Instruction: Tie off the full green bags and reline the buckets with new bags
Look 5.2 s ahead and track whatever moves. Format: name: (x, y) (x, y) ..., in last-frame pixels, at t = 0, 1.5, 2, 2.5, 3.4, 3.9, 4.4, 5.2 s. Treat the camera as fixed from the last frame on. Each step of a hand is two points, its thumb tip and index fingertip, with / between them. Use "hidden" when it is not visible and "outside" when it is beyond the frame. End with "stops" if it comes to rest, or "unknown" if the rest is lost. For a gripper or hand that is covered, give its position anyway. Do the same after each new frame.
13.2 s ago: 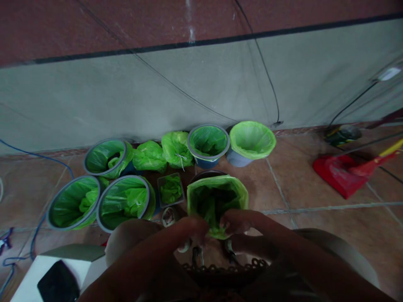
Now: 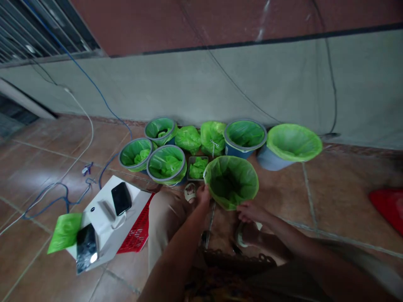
green plastic bin bag: (231, 182) (228, 182) (234, 184) (235, 185) (236, 187) (236, 186) (238, 183) (238, 187)
right hand: (235, 205)/(237, 211) (251, 187)/(248, 187) (259, 178)/(260, 184) (245, 157)/(241, 161) (239, 157)/(237, 155) (242, 159)/(241, 162) (261, 174)/(263, 172) (243, 161)/(242, 164)

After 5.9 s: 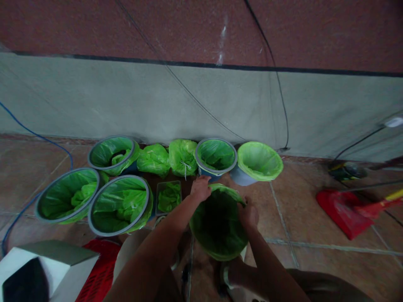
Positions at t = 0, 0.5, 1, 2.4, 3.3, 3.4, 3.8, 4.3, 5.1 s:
green plastic bin bag: (219, 222) (221, 224) (220, 214) stops
left hand: (210, 188)/(211, 179) (207, 191)/(210, 189) (205, 191)/(206, 178) (203, 192)/(205, 192) (207, 188)/(207, 188) (206, 188)/(207, 188) (208, 191)/(206, 186) (206, 185)/(205, 179) (201, 192)/(203, 193)
right hand: (240, 201)/(244, 197) (225, 190)/(221, 190) (240, 197)/(238, 196) (227, 186)/(222, 183) (222, 190)/(217, 188) (223, 188)/(218, 186) (219, 184)/(212, 184) (234, 194)/(236, 186) (226, 188)/(223, 187)

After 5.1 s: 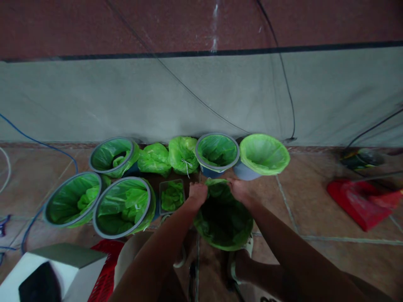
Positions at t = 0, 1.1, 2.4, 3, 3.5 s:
left hand: (203, 191)/(205, 192) (216, 179)/(214, 182) (211, 177)/(209, 173) (206, 185)/(209, 186) (204, 173)/(206, 171)
right hand: (229, 185)/(226, 184) (229, 188)/(225, 187) (246, 188)/(251, 183) (231, 180)/(228, 183) (230, 178)/(227, 175)

